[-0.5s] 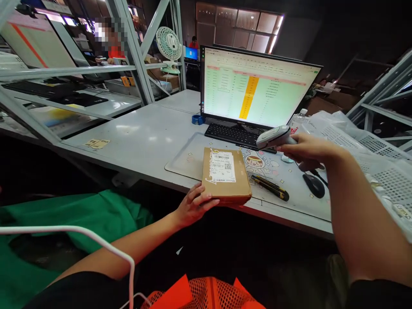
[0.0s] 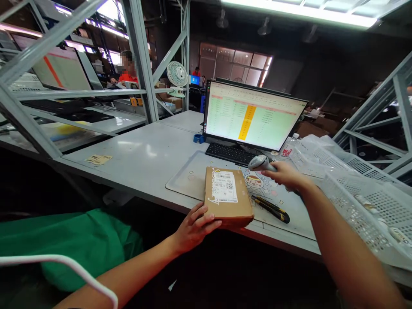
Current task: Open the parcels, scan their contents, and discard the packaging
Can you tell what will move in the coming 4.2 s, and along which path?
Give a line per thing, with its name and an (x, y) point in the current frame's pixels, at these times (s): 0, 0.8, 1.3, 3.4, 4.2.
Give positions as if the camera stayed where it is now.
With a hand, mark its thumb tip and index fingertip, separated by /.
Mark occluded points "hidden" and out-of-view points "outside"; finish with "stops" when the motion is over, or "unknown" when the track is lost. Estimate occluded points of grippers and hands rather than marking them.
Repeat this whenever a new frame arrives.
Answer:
brown cardboard parcel: (227, 197) (200, 175) (211, 174) (209, 174) (228, 181)
grey barcode scanner: (261, 164) (291, 194) stops
yellow and black utility knife: (272, 209) (272, 209) (272, 209) (270, 215) (277, 197)
left hand: (208, 221)/(219, 223) (187, 193)/(172, 165) (200, 184)/(188, 163) (209, 201)/(182, 177) (215, 189)/(211, 170)
right hand: (260, 173)/(267, 176) (270, 170)/(273, 165) (258, 170)/(257, 164) (257, 194)/(256, 190) (258, 177)/(253, 174)

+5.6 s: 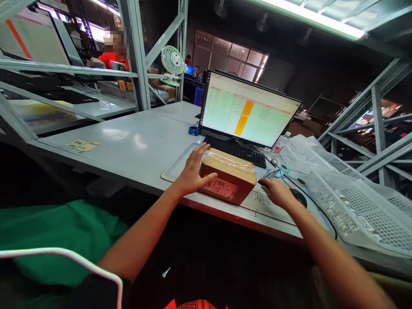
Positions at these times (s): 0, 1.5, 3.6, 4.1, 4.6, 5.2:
brown cardboard parcel: (227, 177) (224, 182) outside hidden hidden hidden
yellow and black utility knife: (265, 184) (267, 197) stops
white Sbeauty product box: hidden hidden hidden hidden (270, 269) (251, 254)
white paper slip: hidden hidden hidden hidden (278, 266) (256, 242)
left hand: (218, 173)/(212, 146) (239, 156)/(228, 161) unknown
right hand: (262, 185)/(258, 182) (231, 154)/(238, 165) outside unknown

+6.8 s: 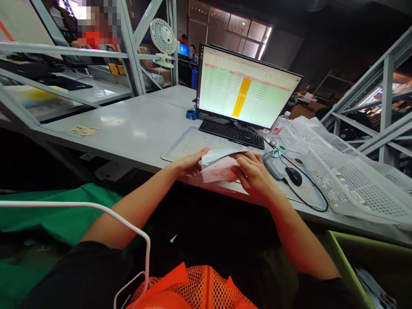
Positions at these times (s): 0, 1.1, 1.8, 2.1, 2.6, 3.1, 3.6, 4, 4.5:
grey barcode scanner: (272, 167) (272, 167) (272, 167) (272, 167) (272, 164) (271, 161) (270, 159) (262, 159) (269, 157)
white Sbeauty product box: (219, 159) (229, 157) (227, 160) (226, 158) (226, 155) (221, 151) (219, 154) (217, 153) (202, 146)
white paper slip: (220, 171) (245, 142) (235, 145) (234, 138) hidden hidden hidden hidden hidden
left hand: (210, 145)/(206, 166) (223, 142)/(227, 145) (230, 146)/(232, 144) (227, 138)/(227, 140) (230, 163)/(231, 138) (207, 151)/(214, 133) (210, 154)/(199, 143) (212, 149)/(200, 149) (195, 145)/(188, 143)
right hand: (234, 168)/(232, 170) (247, 142)/(245, 142) (241, 147)/(237, 145) (240, 138)/(237, 141) (237, 138)/(233, 140) (272, 159)/(276, 154) (266, 165)/(270, 165) (267, 171)/(266, 170) (266, 164)/(271, 159)

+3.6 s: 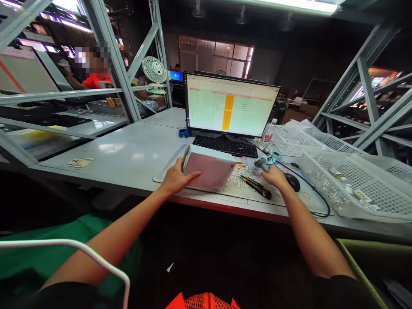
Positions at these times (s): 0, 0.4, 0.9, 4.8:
grey barcode scanner: (263, 167) (250, 170) (263, 165) hidden
white Sbeauty product box: (209, 169) (208, 168) (193, 163) hidden
left hand: (199, 171)/(189, 161) (202, 165)/(191, 166) (185, 163)/(180, 161) unknown
right hand: (261, 173)/(265, 173) (256, 181)/(257, 180) (261, 172)/(266, 167) (170, 193)/(177, 187)

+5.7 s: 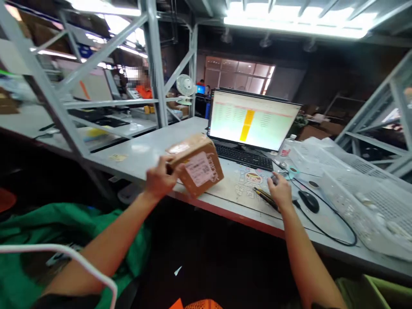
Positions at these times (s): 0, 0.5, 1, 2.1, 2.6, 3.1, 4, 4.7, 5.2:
grey barcode scanner: (277, 180) (278, 178) (274, 177) hidden hidden hidden hidden (281, 188) (281, 188)
yellow and black utility knife: (267, 199) (267, 199) (267, 199) (267, 199) (267, 199) (267, 199) (258, 172) (249, 170) (258, 179)
brown cardboard parcel: (196, 165) (219, 167) (219, 165) (216, 171) (216, 171) (217, 172) (215, 172) (215, 175) (210, 167)
left hand: (180, 166)/(171, 159) (218, 168)/(210, 153) (223, 181)/(201, 156) (216, 169)/(222, 156) (214, 170)/(222, 157) (216, 171)/(221, 157) (207, 172)/(199, 145) (205, 182)/(200, 164) (213, 186)/(192, 169)
right hand: (267, 179)/(270, 174) (274, 184)/(284, 179) (270, 189)/(266, 181) unknown

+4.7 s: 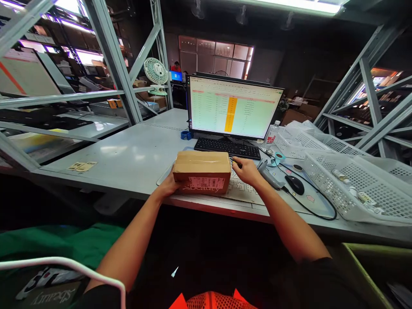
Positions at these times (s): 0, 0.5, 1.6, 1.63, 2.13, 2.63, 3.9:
yellow and black utility knife: (237, 164) (247, 172) (240, 172) (240, 173) (247, 152) (252, 154) hidden
brown cardboard parcel: (202, 173) (195, 166) (205, 177) (205, 178) (207, 176) stops
left hand: (191, 182)/(185, 163) (200, 186)/(175, 170) (191, 189)/(187, 170) (191, 188)/(186, 169) (189, 190)/(190, 171) (190, 191)/(191, 170) (211, 178)/(207, 172)
right hand: (233, 164)/(229, 161) (243, 172)/(240, 166) (235, 170)/(232, 165) (235, 172)/(232, 166) (224, 155)/(217, 151) (227, 165)/(220, 166) unknown

